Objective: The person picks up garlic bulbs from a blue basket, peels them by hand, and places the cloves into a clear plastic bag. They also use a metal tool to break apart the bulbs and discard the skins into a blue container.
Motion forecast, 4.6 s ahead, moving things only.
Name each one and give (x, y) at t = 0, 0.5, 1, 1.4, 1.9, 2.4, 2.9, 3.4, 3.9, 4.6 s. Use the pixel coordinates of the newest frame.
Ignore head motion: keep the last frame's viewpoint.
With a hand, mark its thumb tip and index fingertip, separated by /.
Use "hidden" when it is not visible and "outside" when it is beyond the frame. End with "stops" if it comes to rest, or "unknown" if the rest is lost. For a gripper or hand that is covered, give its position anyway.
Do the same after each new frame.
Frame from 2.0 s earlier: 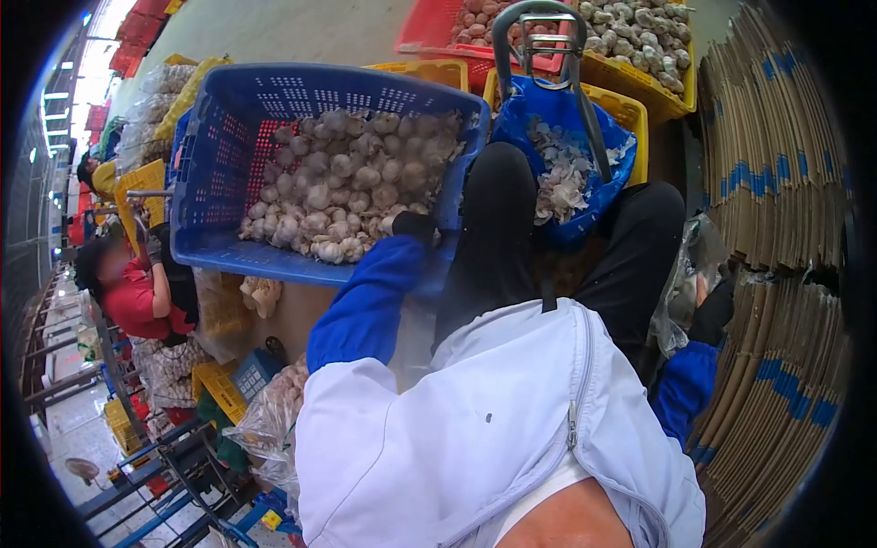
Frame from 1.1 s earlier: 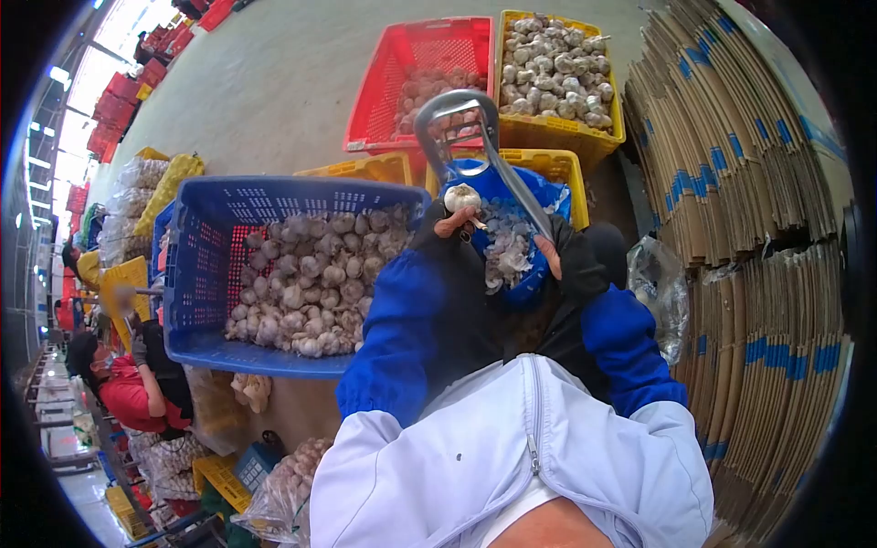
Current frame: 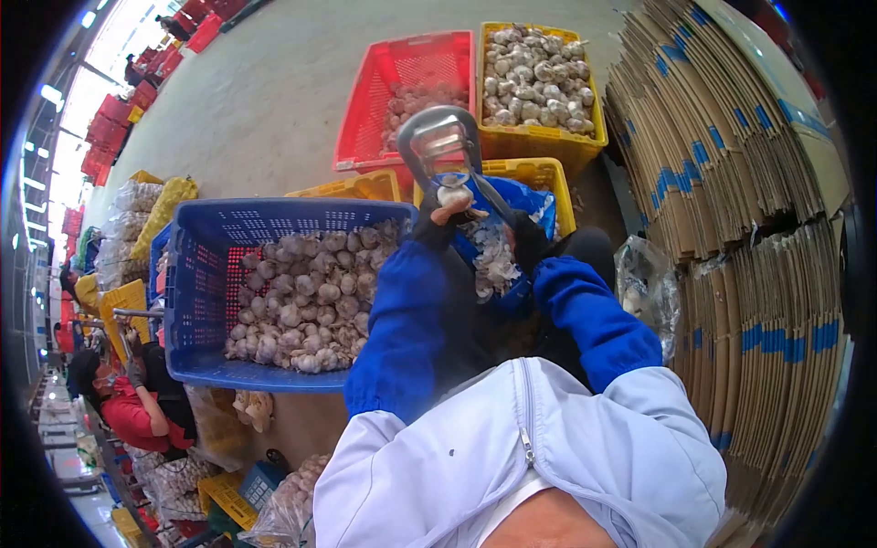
white garlic bulb: (454, 197) (444, 217) (452, 199) (451, 198) (450, 234) (473, 256) (479, 260) (473, 261) (477, 265) (646, 295)
left hand: (461, 196)/(463, 184) (423, 201)/(450, 204) (426, 189)/(459, 189) (419, 192)/(454, 186) (437, 226)/(458, 222) (480, 257)/(474, 239) (477, 254)/(483, 244) (460, 261)/(476, 257) (459, 261)/(478, 256) (368, 295)/(357, 292)
right hand: (505, 227)/(513, 216) (522, 247)/(523, 232) (526, 247)/(528, 234) (509, 236)/(521, 232) (508, 227)/(520, 215) (488, 231)/(472, 239) (477, 236)/(465, 244) (476, 244)/(460, 253) (472, 264)/(471, 256) (652, 275)/(657, 272)

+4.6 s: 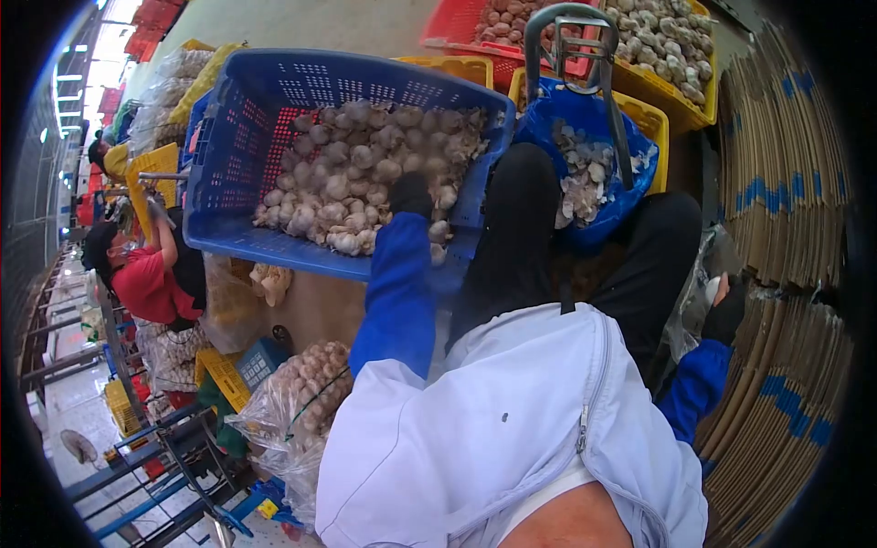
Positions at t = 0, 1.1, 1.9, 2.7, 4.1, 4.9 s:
white garlic bulb: hidden (527, 125) (570, 106) (577, 104) (571, 112) (551, 122)
left hand: (437, 182)/(424, 176) (527, 127)/(532, 116) (580, 116)/(572, 101) (580, 109)/(582, 99) (563, 110)/(570, 109) (533, 111)/(558, 116)
right hand: (727, 275)/(730, 273) (630, 180)/(633, 174) (639, 183)/(647, 176) (621, 178)/(634, 171) (639, 187)/(646, 183) (614, 154)/(625, 154)

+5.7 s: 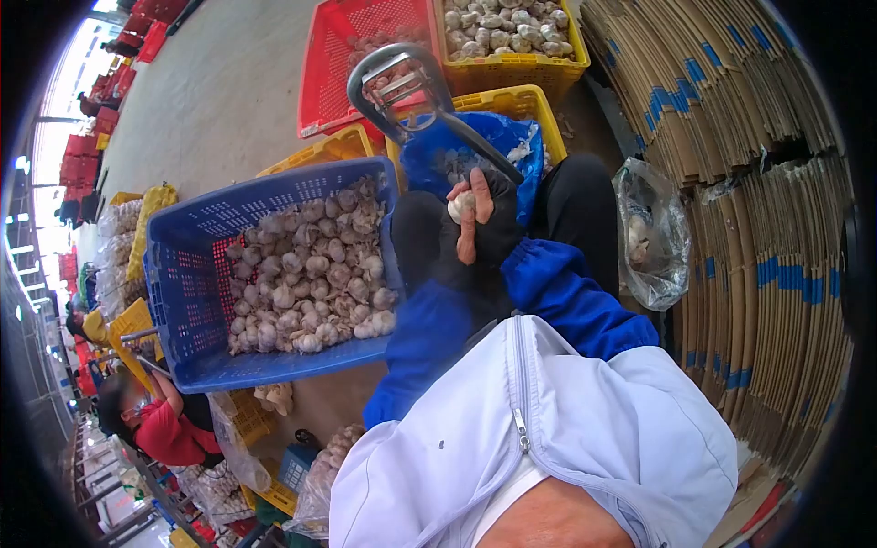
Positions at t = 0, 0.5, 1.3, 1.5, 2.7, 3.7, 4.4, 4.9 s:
white garlic bulb: (465, 207) (466, 216) (465, 207) (452, 207) (422, 150) (420, 145) (418, 146) (446, 176)
left hand: (465, 208)/(472, 198) (452, 214)/(462, 193) (467, 216)/(460, 185) (463, 217)/(450, 188) (416, 159)/(429, 142) (416, 153)/(419, 136) (427, 145)/(417, 134) (443, 187)/(440, 175)
right hand: (472, 178)/(459, 181) (501, 153)/(489, 171) (485, 184)/(456, 195) (475, 189)/(453, 193) (501, 178)/(505, 165) (487, 168)/(494, 153) (487, 168)/(495, 155) (456, 180)/(451, 166)

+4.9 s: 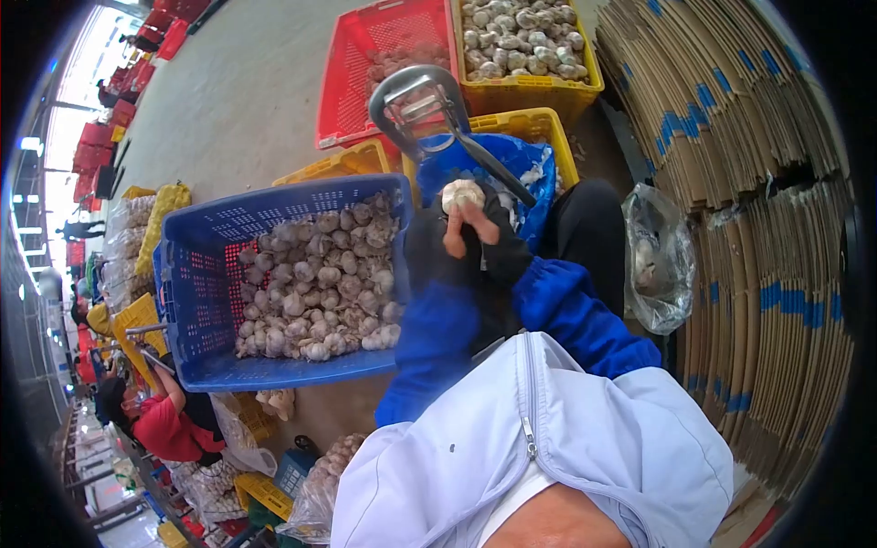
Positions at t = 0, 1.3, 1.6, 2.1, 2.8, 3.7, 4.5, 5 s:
white garlic bulb: (462, 197) (476, 246) (494, 252) (505, 237) (499, 262) (502, 263) (505, 272) (482, 276)
left hand: (458, 208)/(456, 196) (455, 237)/(478, 229) (487, 246)/(474, 235) (474, 249)/(470, 236) (495, 251)/(494, 239) (492, 260)/(499, 243) (502, 267)/(506, 251) (487, 263)/(489, 248)
right hand: (471, 202)/(467, 189) (516, 214)/(500, 214) (489, 252)/(478, 241) (510, 227)/(487, 236) (511, 244)/(491, 249) (510, 223)/(501, 246) (532, 229)/(497, 234) (502, 263)/(485, 236)

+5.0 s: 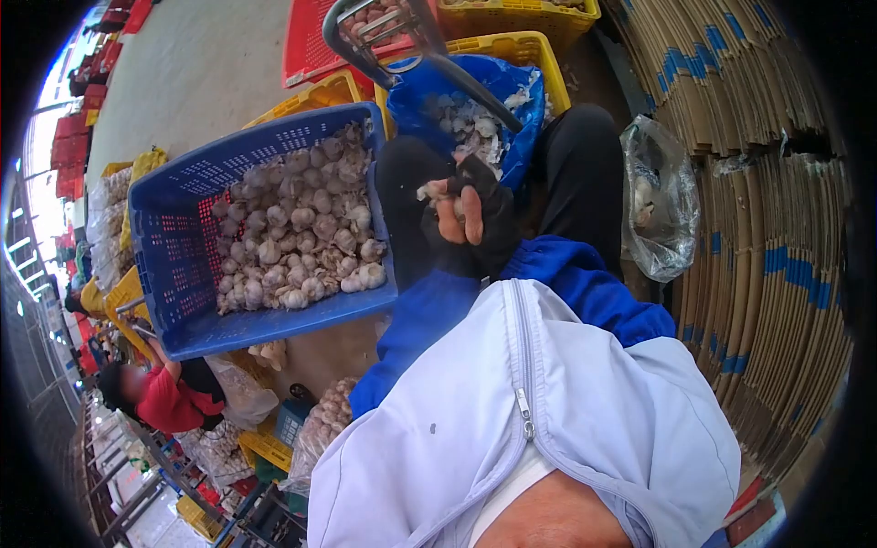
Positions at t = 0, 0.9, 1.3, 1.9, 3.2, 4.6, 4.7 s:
white garlic bulb: (458, 208) (513, 178) (502, 197) (494, 191) (507, 209) hidden hidden
left hand: (465, 194)/(467, 177) (472, 187)/(472, 187) (480, 188)/(513, 193) (473, 196)/(489, 172) (509, 215)/(500, 189) (389, 121)/(398, 106) (389, 107)/(408, 96)
right hand: (479, 193)/(460, 163) (529, 147)/(516, 149) (538, 141)/(511, 146) (514, 168)/(497, 164) (515, 211)/(509, 177) (504, 129)/(511, 117) (505, 129)/(512, 116)

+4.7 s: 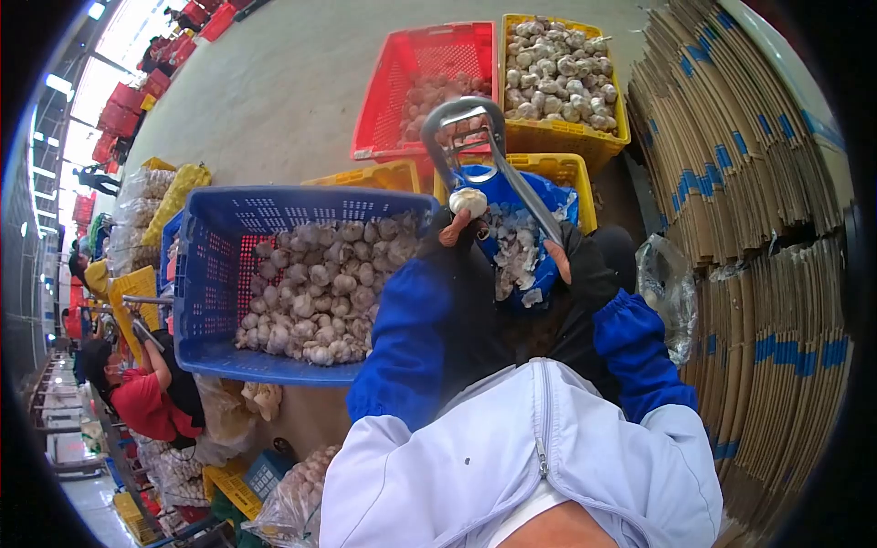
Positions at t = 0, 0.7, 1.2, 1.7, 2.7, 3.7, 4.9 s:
white garlic bulb: (467, 203) (476, 192) (465, 205) (495, 236) (495, 259) (490, 271) hidden
left hand: (462, 207)/(476, 201) (472, 186)/(485, 192) (463, 212)/(469, 201) (506, 253)/(503, 234) (491, 260)/(492, 250) (468, 262)/(493, 249) (353, 209)/(352, 211)
right hand: (550, 242)/(556, 232) (543, 246)/(557, 231) (529, 224)/(541, 218) (490, 246)/(507, 211) (502, 254)/(503, 250) (531, 252)/(530, 248) (514, 285)/(515, 280)

